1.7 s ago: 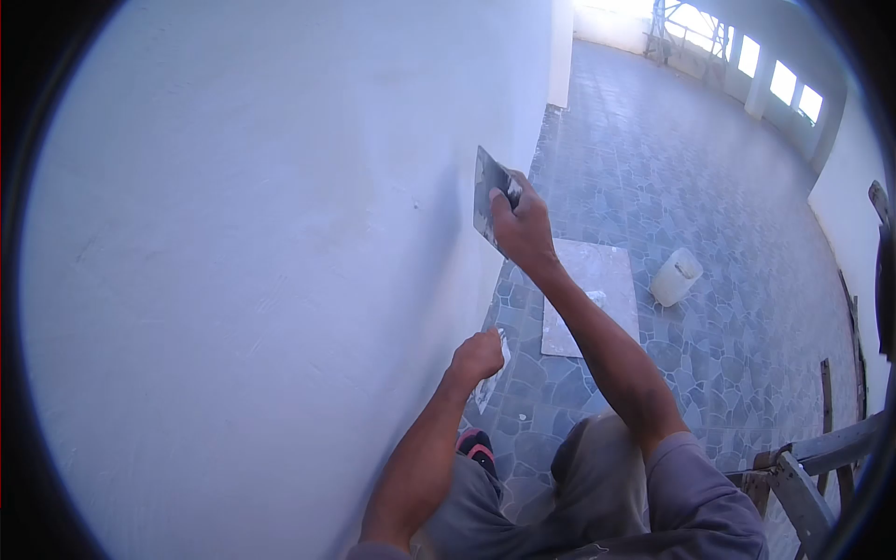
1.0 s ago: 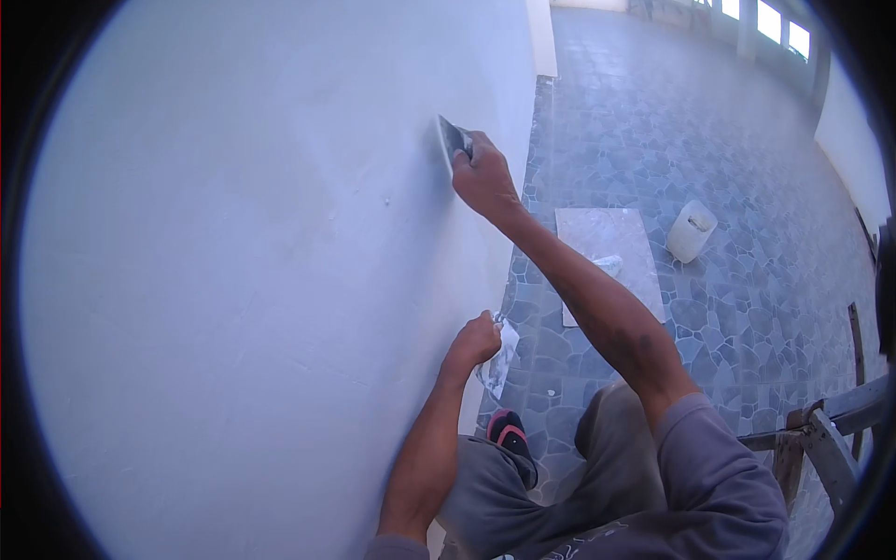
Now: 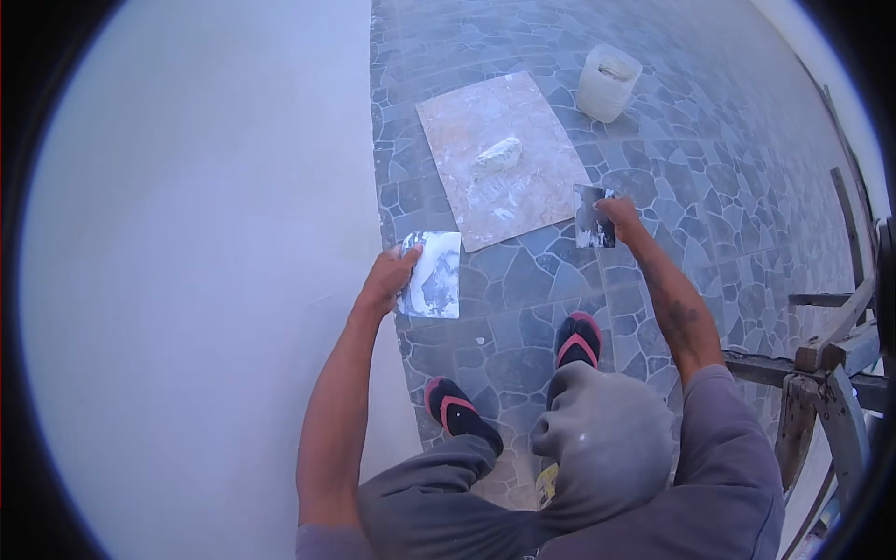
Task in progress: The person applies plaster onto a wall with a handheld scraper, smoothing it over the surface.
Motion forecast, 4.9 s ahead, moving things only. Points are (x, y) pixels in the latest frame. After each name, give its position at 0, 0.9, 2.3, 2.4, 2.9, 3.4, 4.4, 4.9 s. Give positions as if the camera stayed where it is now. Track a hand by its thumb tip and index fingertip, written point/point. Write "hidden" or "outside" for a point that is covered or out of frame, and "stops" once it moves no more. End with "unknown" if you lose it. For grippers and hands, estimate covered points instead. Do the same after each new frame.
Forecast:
dark metal scraper blade: (594, 217) (595, 246) (550, 266) (549, 251) (553, 260) (555, 245) (538, 267) (528, 275)
plaster-coated silver scraper blade: (428, 274) (497, 286) (497, 317) (499, 317) (500, 323) (501, 323) (480, 331) (467, 339)
left hand: (420, 247)/(426, 255) (487, 265)/(477, 269) (483, 312)/(472, 306) (486, 313)/(477, 306) (487, 319)/(477, 312) (487, 319)/(475, 310) (463, 330)/(451, 319) (450, 336)/(441, 327)
right hand: (595, 202)/(596, 202) (595, 234)/(595, 237) (545, 278)/(537, 266) (543, 268)/(536, 256) (547, 271)/(542, 263) (542, 259)/(541, 252) (529, 282)/(524, 275) (516, 291)/(516, 285)

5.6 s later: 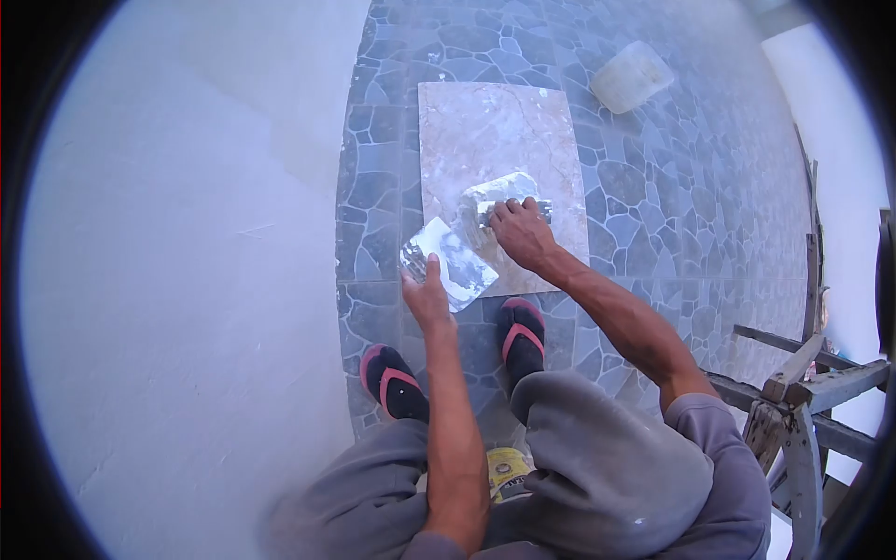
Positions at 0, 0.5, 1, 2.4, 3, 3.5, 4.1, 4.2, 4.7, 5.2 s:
dark metal scraper blade: (514, 211) (505, 220) (505, 212) (551, 183) (546, 187) (530, 204) (533, 203) (543, 192) (556, 214) (544, 226)
plaster-coated silver scraper blade: (449, 265) (448, 267) (452, 267) (465, 267) stops
left hand: (432, 256)/(419, 249) (431, 258)/(416, 253) (434, 259)/(421, 254) (449, 257)/(438, 254) (450, 258)/(436, 258) stops
right hand: (504, 232)/(500, 220) (489, 241)/(488, 236) (492, 226)/(488, 220) (548, 198)/(534, 193) (541, 201)/(526, 195) (518, 221)/(514, 218) (527, 217)/(512, 213) (544, 206)/(524, 201) (558, 225)/(543, 217) (537, 241)/(525, 233)

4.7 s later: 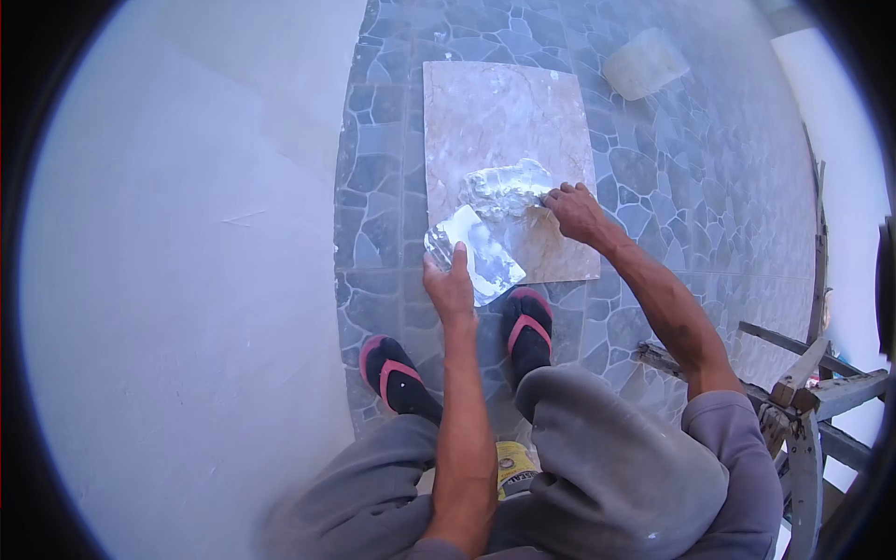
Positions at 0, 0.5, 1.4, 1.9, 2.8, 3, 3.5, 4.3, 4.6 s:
dark metal scraper blade: (563, 197) (551, 209) (559, 167) (544, 165) (518, 162) (518, 177) (509, 184) (513, 184) (543, 200)
plaster-coated silver scraper blade: (475, 255) (474, 256) (474, 257) (474, 256) (471, 259) (470, 261) (470, 261) (457, 264) (457, 264)
left hand: (457, 244)/(441, 240) (461, 245)/(444, 242) (459, 245)/(444, 242) (460, 246)/(447, 244) (455, 250)/(444, 246) (451, 249)/(438, 245) (454, 246)/(441, 244) (443, 253)/(428, 249) (441, 252)/(427, 248)
right hand: (565, 208)/(549, 199) (543, 225)/(530, 216) (558, 184)/(540, 178) (541, 184)/(530, 183) (507, 183)/(500, 181) (502, 198)/(501, 198) (497, 206)/(489, 206) (499, 208)/(497, 203) (527, 225)/(520, 219)

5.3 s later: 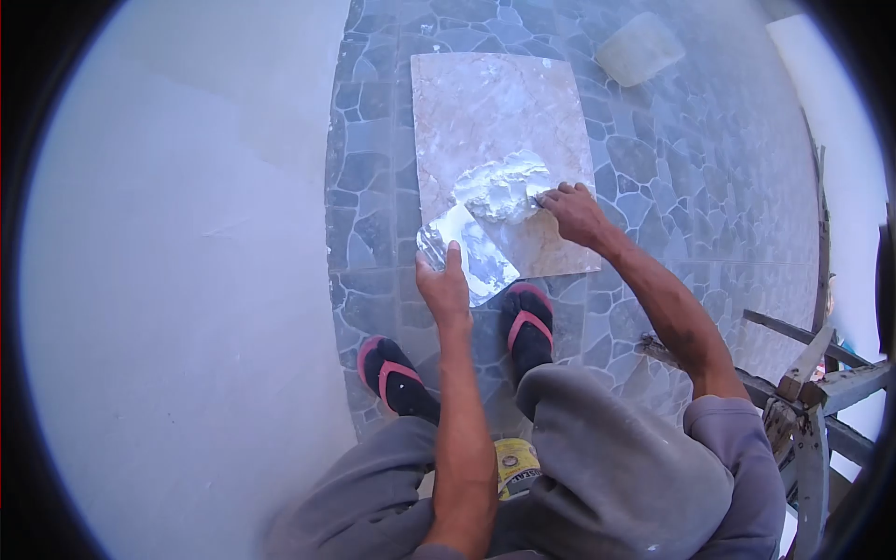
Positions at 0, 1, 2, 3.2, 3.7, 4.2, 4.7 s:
dark metal scraper blade: (557, 197) (547, 150) (562, 203) (599, 186) (573, 154) (557, 177) (538, 212)
plaster-coated silver scraper blade: (468, 255) (467, 256) (479, 247) (505, 218) (496, 226) (486, 230) (476, 231)
left hand: (452, 242)/(438, 238) (452, 245)/(435, 245) (462, 235)/(447, 232) (486, 198)/(475, 185) (480, 208)/(470, 195) (469, 211)/(456, 197) (454, 214)/(443, 202)
right hand: (560, 211)/(541, 201) (545, 168)/(529, 156) (568, 214)/(560, 206) (613, 184)/(612, 171) (581, 145)/(574, 137) (562, 169)/(557, 158) (552, 206)/(547, 205)

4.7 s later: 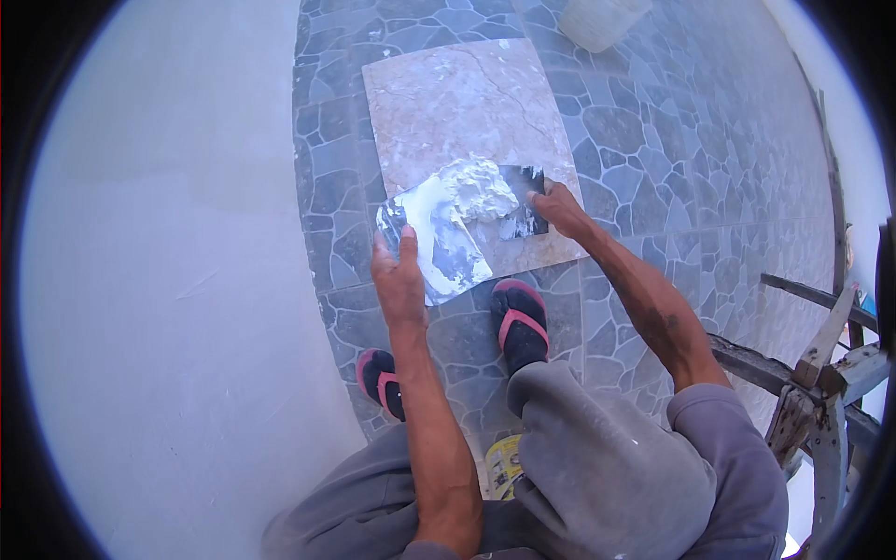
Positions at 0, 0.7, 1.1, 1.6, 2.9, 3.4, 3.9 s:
dark metal scraper blade: (515, 202) (500, 197) (513, 148) (532, 192) (497, 231) (499, 211) (502, 195)
plaster-coated silver scraper blade: (435, 241) (422, 242) (424, 239) (442, 229) (428, 228) (433, 228) (453, 227)
left hand: (407, 228)/(399, 216) (388, 230)/(376, 223) (379, 232)/(388, 218) (391, 217)/(410, 200) (375, 213)/(412, 187) (385, 215)/(414, 190) (395, 216)/(422, 195)
right hand: (528, 194)/(525, 192) (512, 192)/(503, 182) (535, 156)/(521, 133) (558, 195)/(545, 177) (511, 256)/(486, 221) (507, 239)/(487, 203) (513, 218)/(495, 182)

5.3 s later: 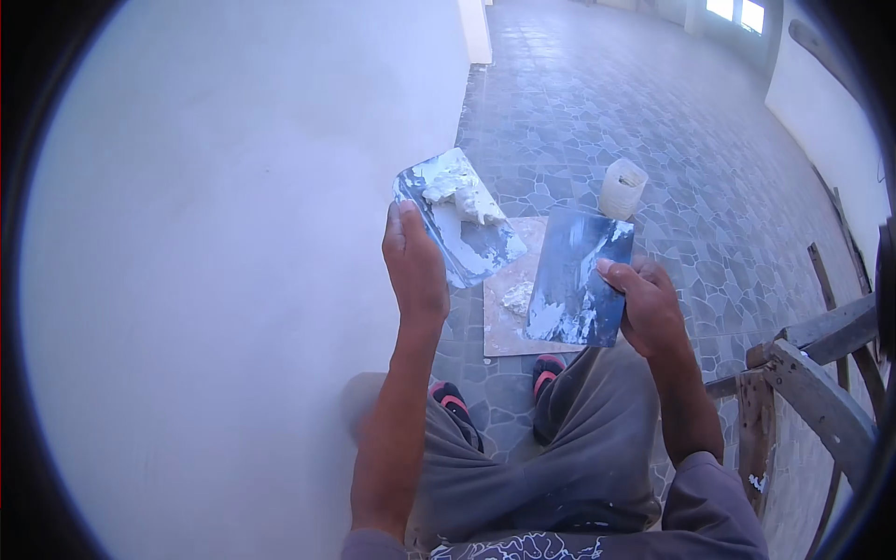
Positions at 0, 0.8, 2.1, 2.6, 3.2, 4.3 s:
dark metal scraper blade: (578, 279) (539, 301) stops
plaster-coated silver scraper blade: (459, 218) (492, 286) (504, 294) stops
left hand: (404, 204)/(431, 195) (465, 336)/(470, 289) (474, 326)/(496, 293) (484, 312)/(506, 278) (484, 309)/(503, 279) (476, 314)/(493, 281)
right hand: (605, 265)/(595, 270) (567, 282)/(556, 280) (567, 289)/(538, 279) (569, 293)/(551, 281) (572, 289)/(543, 275) (570, 291)/(539, 277)

